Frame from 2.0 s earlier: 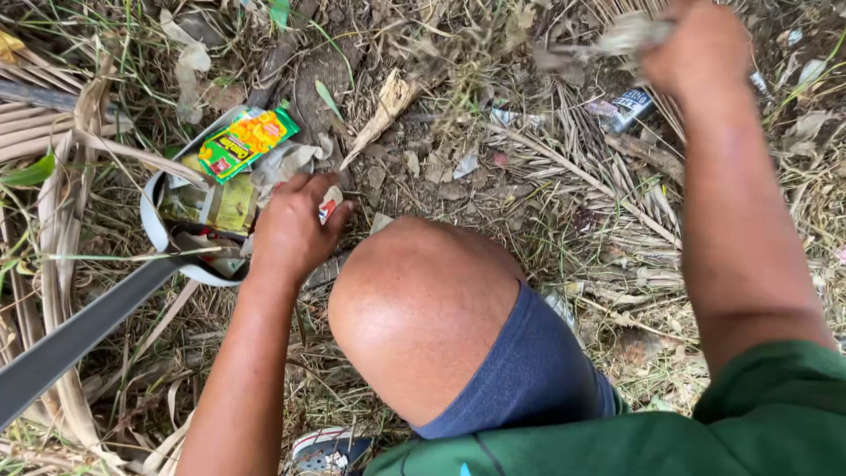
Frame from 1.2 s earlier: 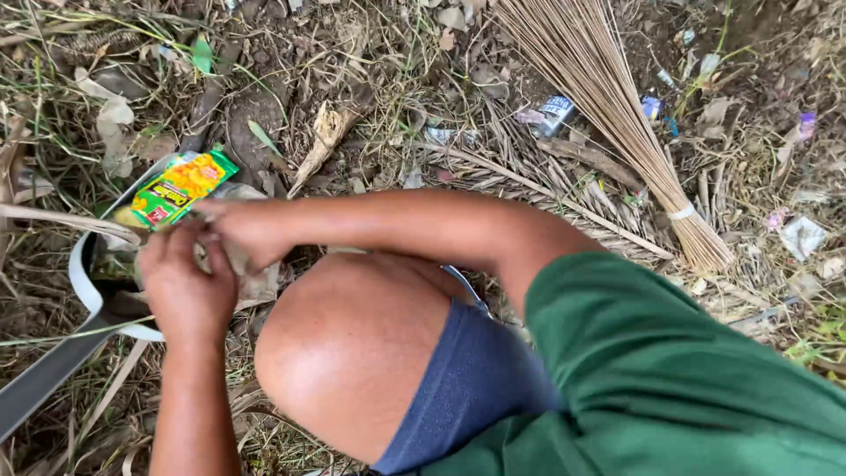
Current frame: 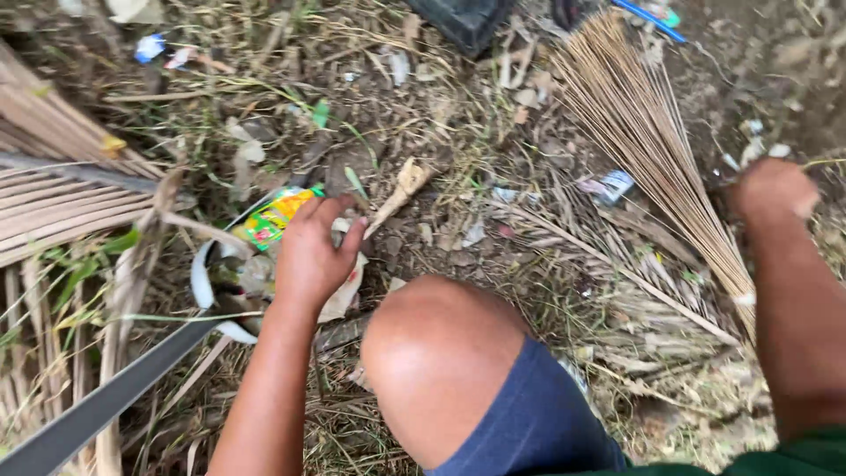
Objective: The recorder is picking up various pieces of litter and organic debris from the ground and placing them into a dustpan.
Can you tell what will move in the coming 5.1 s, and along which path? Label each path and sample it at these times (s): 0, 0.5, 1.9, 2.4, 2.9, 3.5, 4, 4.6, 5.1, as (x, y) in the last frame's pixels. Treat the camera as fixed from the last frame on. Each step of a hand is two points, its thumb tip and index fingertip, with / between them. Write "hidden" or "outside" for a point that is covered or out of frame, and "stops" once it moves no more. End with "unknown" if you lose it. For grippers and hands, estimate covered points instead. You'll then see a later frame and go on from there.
flat blue wrapper: hidden hidden (240, 280) (226, 246) (231, 270) (230, 230) (283, 245) (269, 245) (260, 243)
crumpled beige paper: hidden (61, 18) hidden hidden hidden (227, 252) (235, 265) (240, 278) (240, 278)
small beige paper strip: (246, 149) (246, 149) (246, 149) (246, 149) (246, 149) (246, 149) (246, 149) (246, 149) (270, 173)
left hand: (363, 222)/(351, 199) (305, 200)/(277, 170) (209, 184)/(184, 169) (220, 205)/(197, 189) (210, 200)/(174, 183) (269, 272)/(243, 253) (287, 274)/(261, 260) (293, 264)/(271, 250) (291, 257)/(271, 244)
right hand: (740, 176)/(761, 170) (399, 102)/(393, 99) (203, 78)/(206, 71) unknown

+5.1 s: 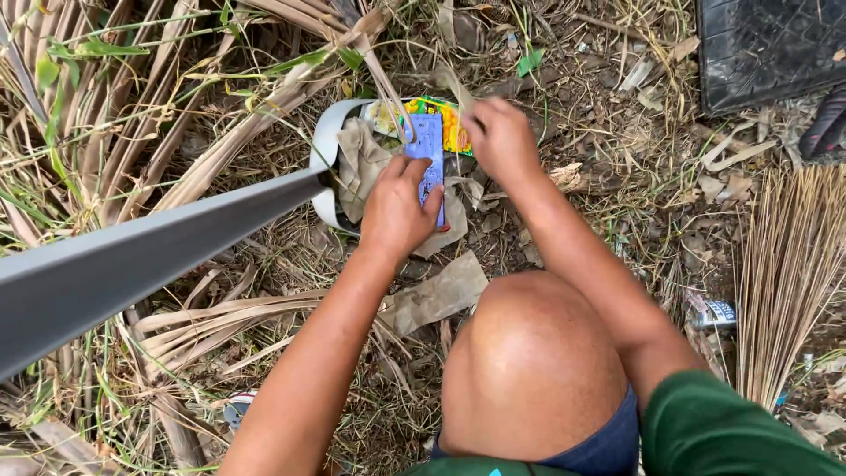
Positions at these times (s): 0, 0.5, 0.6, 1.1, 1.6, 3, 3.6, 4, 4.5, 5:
black plastic tray: (776, 50) (776, 50) (776, 50) (776, 50) (776, 50) (776, 50) (776, 50) (776, 50) (776, 50) (753, 53)
small beige paper strip: (457, 90) (493, 88) (501, 77) hidden hidden hidden hidden hidden hidden hidden
left hand: (438, 189)/(427, 163) (455, 178)/(447, 150) (443, 175)/(434, 146) (410, 173)/(414, 139) (449, 188)/(444, 157) (587, 223)/(596, 192) (519, 213)/(521, 182) (491, 182)/(484, 147) (508, 194)/(505, 167) (506, 195)/(504, 169)
right hand: (465, 123)/(468, 117) (519, 83)/(517, 57) (529, 75)/(527, 54) (434, 196)/(430, 188) (558, 223)/(558, 199) (714, 165)/(715, 160) (647, 157)/(646, 155) (528, 185)/(532, 147) (726, 139)/(720, 136) (726, 97)/(718, 99)

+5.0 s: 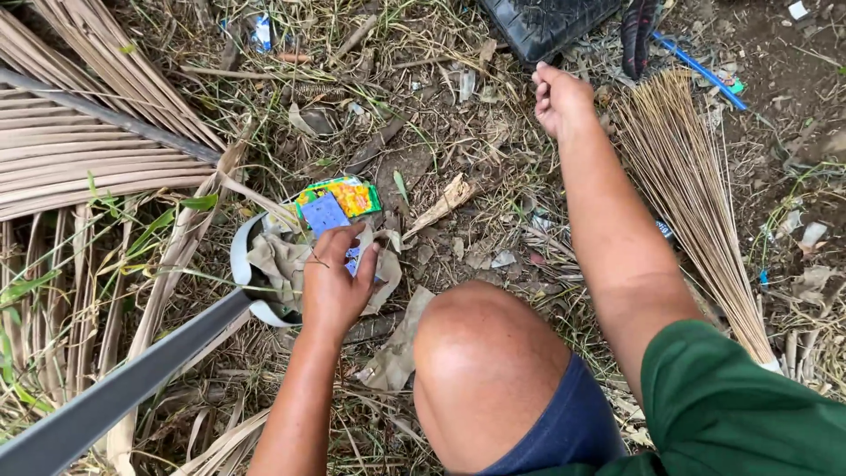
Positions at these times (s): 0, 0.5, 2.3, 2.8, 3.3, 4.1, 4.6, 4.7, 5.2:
stick broom: (701, 218) (701, 218) (701, 218) (701, 218) (701, 218) (721, 200) (793, 264) (792, 283) (830, 423)
black plastic tray: (549, 20) (586, 33) hidden hidden hidden hidden hidden hidden hidden
left hand: (375, 245)/(363, 226) (419, 209)/(405, 187) (399, 194)/(390, 186) (398, 193)/(388, 183) (310, 201)/(288, 181) (373, 228)/(350, 200) (238, 332)/(183, 276) outside/(15, 382) unknown
right hand: (541, 66)/(537, 70) (585, 107)/(590, 103) unknown

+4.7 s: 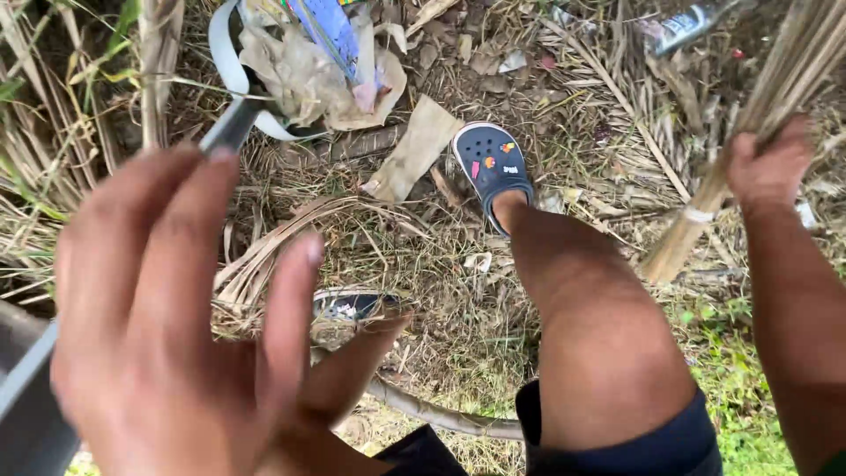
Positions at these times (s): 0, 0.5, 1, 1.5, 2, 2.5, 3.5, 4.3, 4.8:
grey long-handled dustpan: (245, 103) (245, 103) (241, 100) (238, 85) (231, 96) (228, 119) (231, 100) (197, 143) (222, 114)
stick broom: (773, 93) (785, 225) (331, 284) (300, 377) (331, 442) outside outside outside outside
green and yellow snack packet: outside outside (309, 5) (220, 35) (222, 23) (219, 62) hidden hidden hidden
flat blue wrapper: (326, 29) (326, 29) (322, 26) (300, 59) (288, 53) (283, 72) (330, 60) hidden hidden
crumpled beige paper: (288, 69) (288, 69) (281, 70) (297, 118) (295, 108) (298, 122) (284, 101) hidden hidden
left hand: (314, 232)/(228, 169) outside outside outside outside outside outside outside outside
right hand: (755, 147)/(778, 130) (713, 239)/(764, 170) (411, 269)/(442, 198) (539, 424)/(544, 293) (471, 426)/(499, 321) (301, 444)/(305, 434) outside (206, 460)/(254, 377) (287, 464)/(329, 379)

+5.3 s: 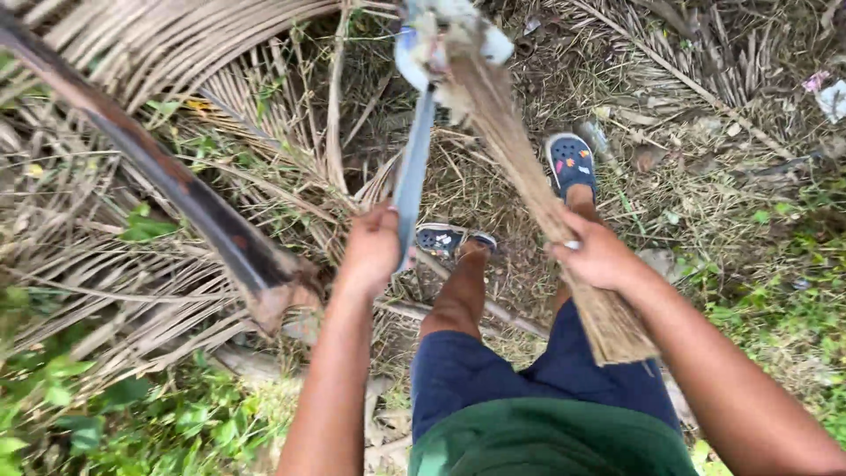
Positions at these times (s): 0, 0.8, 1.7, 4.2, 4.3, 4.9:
grey long-handled dustpan: (426, 82) (639, 170) (581, 54) hidden hidden outside
stick broom: (529, 178) (740, 265) (782, 202) outside outside (506, 1)
flat blue wrapper: hidden (615, 130) (570, 1) hidden hidden outside
left hand: (392, 213)/(403, 206) (535, 304)/(556, 307) (487, 184)/(510, 185) unknown
right hand: (549, 252)/(555, 205) (771, 359)/(772, 294) (837, 300)/(836, 228) outside outside (566, 80)/(561, 53)

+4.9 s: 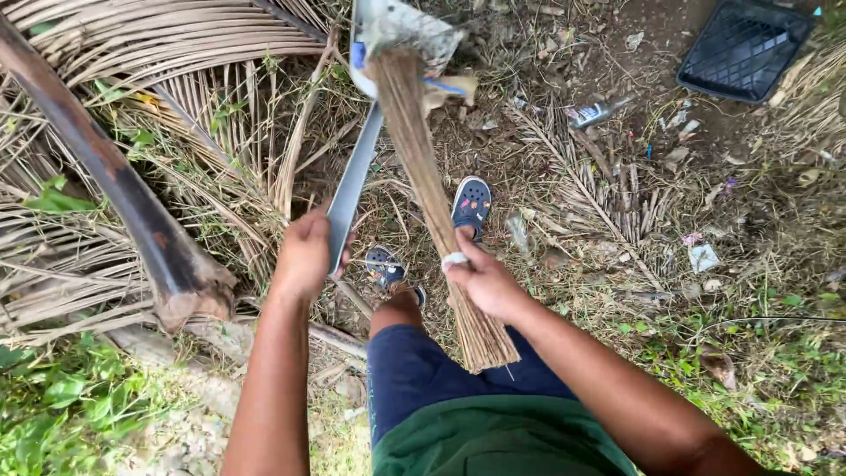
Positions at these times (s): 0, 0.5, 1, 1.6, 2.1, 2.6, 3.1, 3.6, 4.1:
grey long-handled dustpan: (377, 93) (312, 145) (407, 36) (406, 27) (400, 5) outside outside outside outside
stick broom: (426, 178) (391, 223) (472, 131) (598, 16) (500, 7) (528, 69) (493, 42) (536, 44) (452, 26)
flat blue wrapper: (358, 56) hidden hidden outside outside outside outside outside outside
left hand: (325, 217)/(341, 200) (279, 300)/(294, 274) (371, 140)/(387, 129) (402, 100)/(413, 114) (394, 89)/(403, 100) (389, 86)/(404, 97) (391, 77)/(406, 91) (401, 72)/(414, 84) (416, 54)/(431, 64)
right hand: (448, 266)/(459, 229) (433, 305)/(435, 256) (488, 209)/(505, 169) (605, 89)/(629, 49) (506, 72)/(520, 58) (539, 149)/(558, 113) (494, 107)/(507, 87) (530, 113)/(561, 65) (466, 83)/(471, 76)

